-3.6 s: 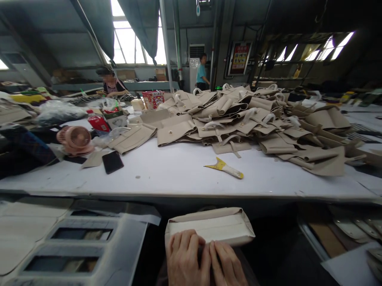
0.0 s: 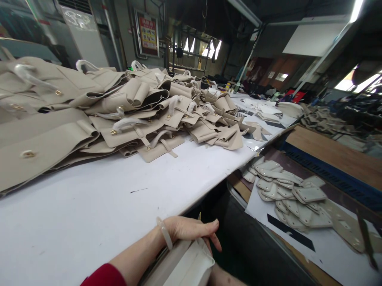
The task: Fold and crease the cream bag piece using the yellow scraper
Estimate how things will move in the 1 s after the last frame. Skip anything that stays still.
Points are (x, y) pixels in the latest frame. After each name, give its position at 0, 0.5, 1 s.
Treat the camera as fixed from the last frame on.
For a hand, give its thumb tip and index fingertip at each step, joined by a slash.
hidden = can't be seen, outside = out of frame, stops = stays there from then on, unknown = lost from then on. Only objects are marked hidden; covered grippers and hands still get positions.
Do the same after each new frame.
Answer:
yellow scraper: hidden (240, 264) (224, 261)
left hand: (219, 219)/(224, 259) (208, 268)/(226, 252) (216, 268)/(221, 242)

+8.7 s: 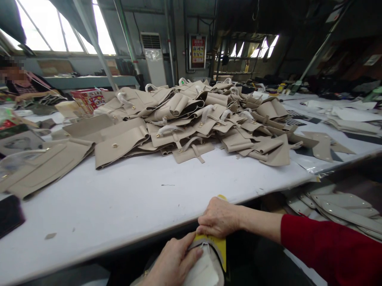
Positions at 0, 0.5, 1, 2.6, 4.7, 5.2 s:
cream bag piece: (203, 273) (204, 271) (204, 274) outside hidden hidden
yellow scraper: (217, 240) (217, 240) (219, 244) (224, 278) outside outside
left hand: (202, 249)/(203, 245) (202, 248)/(202, 251) (203, 248)/(204, 253) (201, 245)/(196, 268) unknown
right hand: (197, 231)/(210, 227) (198, 232)/(210, 228) (200, 234)/(211, 230) (206, 251)/(217, 257) outside outside

